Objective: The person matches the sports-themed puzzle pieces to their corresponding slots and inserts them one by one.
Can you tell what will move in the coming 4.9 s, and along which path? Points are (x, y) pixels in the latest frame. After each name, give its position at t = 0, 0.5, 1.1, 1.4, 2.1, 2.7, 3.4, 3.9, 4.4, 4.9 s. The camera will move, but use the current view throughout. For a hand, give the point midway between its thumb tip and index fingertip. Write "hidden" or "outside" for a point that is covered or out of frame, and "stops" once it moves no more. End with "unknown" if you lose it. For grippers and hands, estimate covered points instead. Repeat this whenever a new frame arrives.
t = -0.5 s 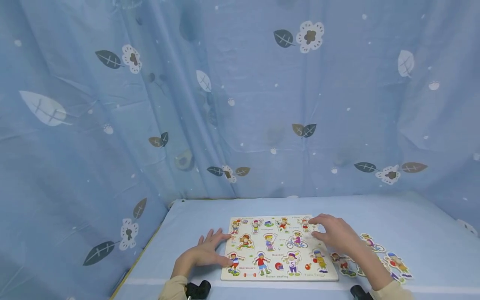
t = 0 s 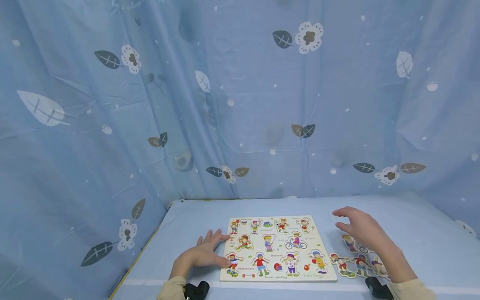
rope-skipping girl puzzle piece: (350, 242) (350, 242) (349, 242) (349, 242) (346, 237) (335, 230) (296, 229) (274, 235) (267, 239) (267, 242)
right hand: (332, 222) (345, 234) (347, 244) (346, 244) (344, 240) (333, 233) (293, 232) (273, 237) (267, 242) (265, 240)

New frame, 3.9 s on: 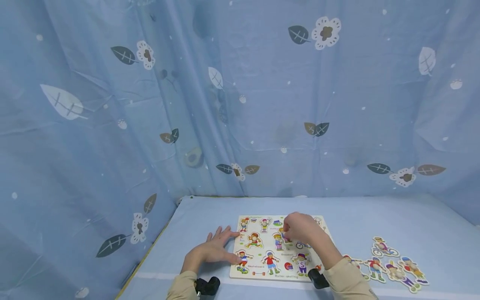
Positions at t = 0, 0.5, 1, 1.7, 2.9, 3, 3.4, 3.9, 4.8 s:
rope-skipping girl puzzle piece: (285, 234) (278, 238) stops
right hand: (284, 236) (278, 241) (276, 239) (275, 238) (301, 240) (309, 238) (345, 224) (369, 232) (378, 247)

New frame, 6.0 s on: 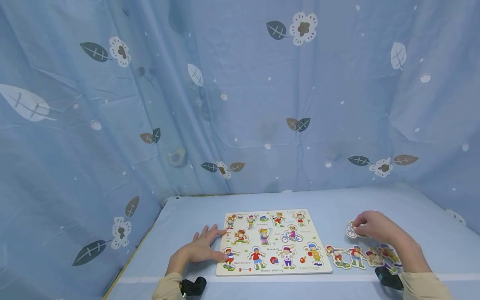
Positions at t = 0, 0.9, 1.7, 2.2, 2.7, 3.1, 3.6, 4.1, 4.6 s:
cyclist puzzle piece: (357, 228) (312, 224) (292, 233) stops
right hand: (352, 230) (309, 227) (288, 232) (288, 236) (287, 236) (290, 225) (311, 234) (328, 253) (331, 256)

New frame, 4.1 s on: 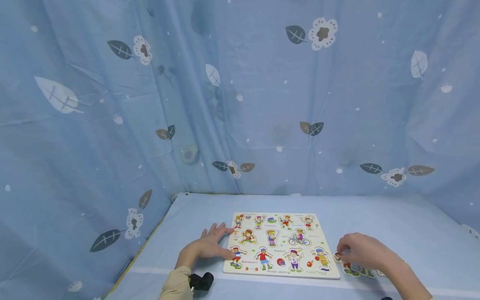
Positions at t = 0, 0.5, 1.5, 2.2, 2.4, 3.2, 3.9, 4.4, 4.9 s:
skateboarder puzzle piece: (346, 263) (346, 264) (340, 255) (291, 242) (274, 241) (241, 252) (235, 257) stops
left hand: (233, 244) (233, 243) (231, 242) (231, 243) (231, 242) (230, 230) stops
right hand: (336, 259) (339, 261) (334, 255) (285, 244) (269, 242) (239, 251) (231, 256) (233, 257) (249, 252)

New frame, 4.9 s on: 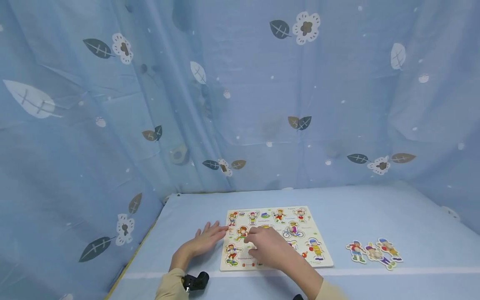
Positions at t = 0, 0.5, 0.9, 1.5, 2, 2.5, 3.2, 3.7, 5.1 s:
roller skater puzzle piece: (356, 251) (356, 251) (356, 251) (356, 251) (356, 251) (357, 251) (356, 252) (342, 245) (291, 241)
right hand: (245, 249) (270, 245) (293, 244) (345, 239) (357, 252) (356, 254) (354, 253) (341, 249) (290, 246)

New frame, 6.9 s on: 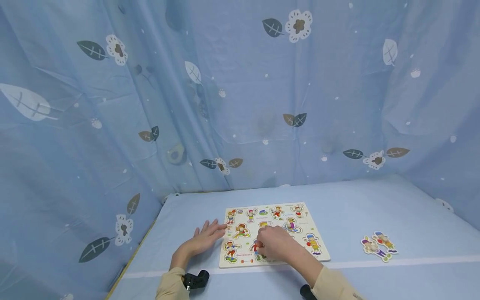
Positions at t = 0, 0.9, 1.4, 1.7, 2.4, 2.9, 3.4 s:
right hand: (258, 252) (275, 246) (301, 241) (321, 240) (360, 240) (368, 249) (368, 248)

